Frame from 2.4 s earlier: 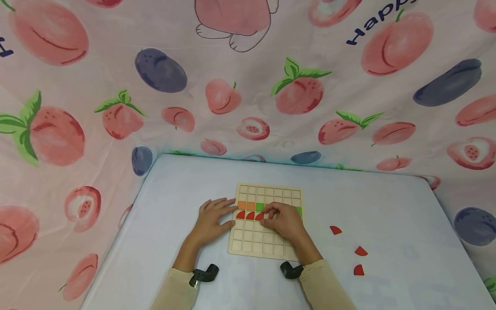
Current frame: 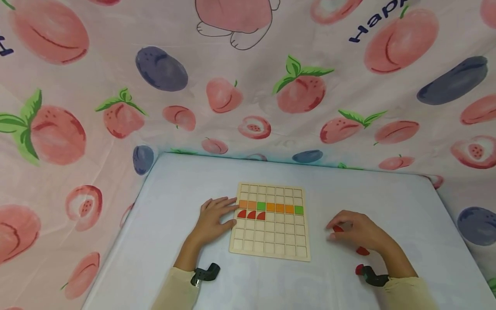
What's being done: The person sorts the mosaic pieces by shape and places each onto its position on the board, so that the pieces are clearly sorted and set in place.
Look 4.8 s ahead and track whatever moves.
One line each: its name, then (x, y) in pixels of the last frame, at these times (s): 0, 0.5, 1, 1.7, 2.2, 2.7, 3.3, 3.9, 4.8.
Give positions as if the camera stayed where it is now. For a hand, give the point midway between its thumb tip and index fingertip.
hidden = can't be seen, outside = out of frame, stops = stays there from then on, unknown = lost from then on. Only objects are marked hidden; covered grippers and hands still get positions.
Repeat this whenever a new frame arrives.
red quarter-circle piece: (360, 270) (360, 270) (350, 255) (348, 247) (347, 245) (348, 247) (333, 230) (296, 216) (275, 213)
right hand: (329, 232) (350, 251) (349, 247) (348, 247) (347, 246) (348, 244) (332, 228) (296, 214) (277, 209)

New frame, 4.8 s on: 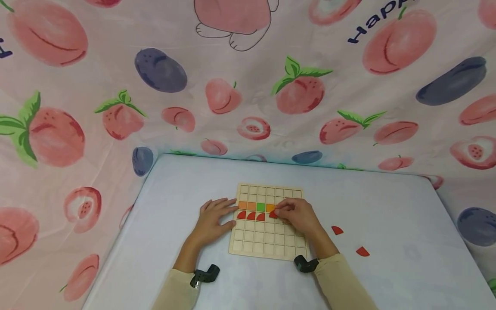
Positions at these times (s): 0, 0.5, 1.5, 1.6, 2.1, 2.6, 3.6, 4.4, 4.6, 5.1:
red quarter-circle piece: (363, 251) (363, 251) (363, 251) (363, 251) (363, 251) (363, 251) (363, 251) (353, 241) stops
right hand: (276, 210) (274, 212) (273, 217) (273, 217) (274, 217) (275, 218) (337, 232) (353, 240) stops

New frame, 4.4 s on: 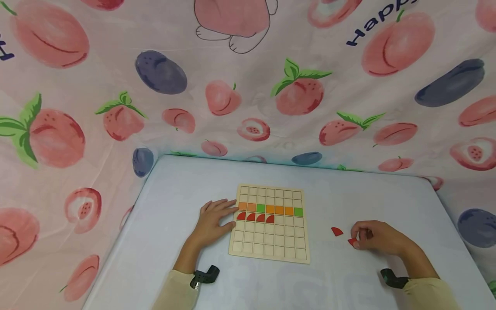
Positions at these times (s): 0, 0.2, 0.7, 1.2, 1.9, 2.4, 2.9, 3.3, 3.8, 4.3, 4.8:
red quarter-circle piece: (353, 242) (353, 243) (352, 242) (350, 243) (325, 227) (300, 216) (291, 215) (285, 217) (280, 220) stops
right hand: (353, 241) (355, 242) (355, 245) (352, 245) (324, 227) (300, 217) (290, 212) (287, 213) (282, 215) stops

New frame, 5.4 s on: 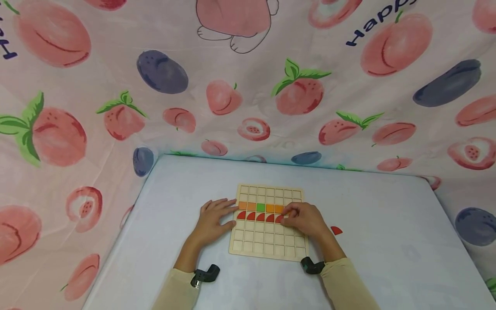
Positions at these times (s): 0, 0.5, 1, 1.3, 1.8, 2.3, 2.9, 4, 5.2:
red quarter-circle piece: (336, 231) (336, 231) (336, 231) (336, 230) (334, 228) (332, 229) (331, 229) (300, 219) (289, 219)
right hand: (283, 217) (284, 217) (316, 218) (326, 228) (328, 229) (330, 230) (329, 230) (301, 217) (293, 214)

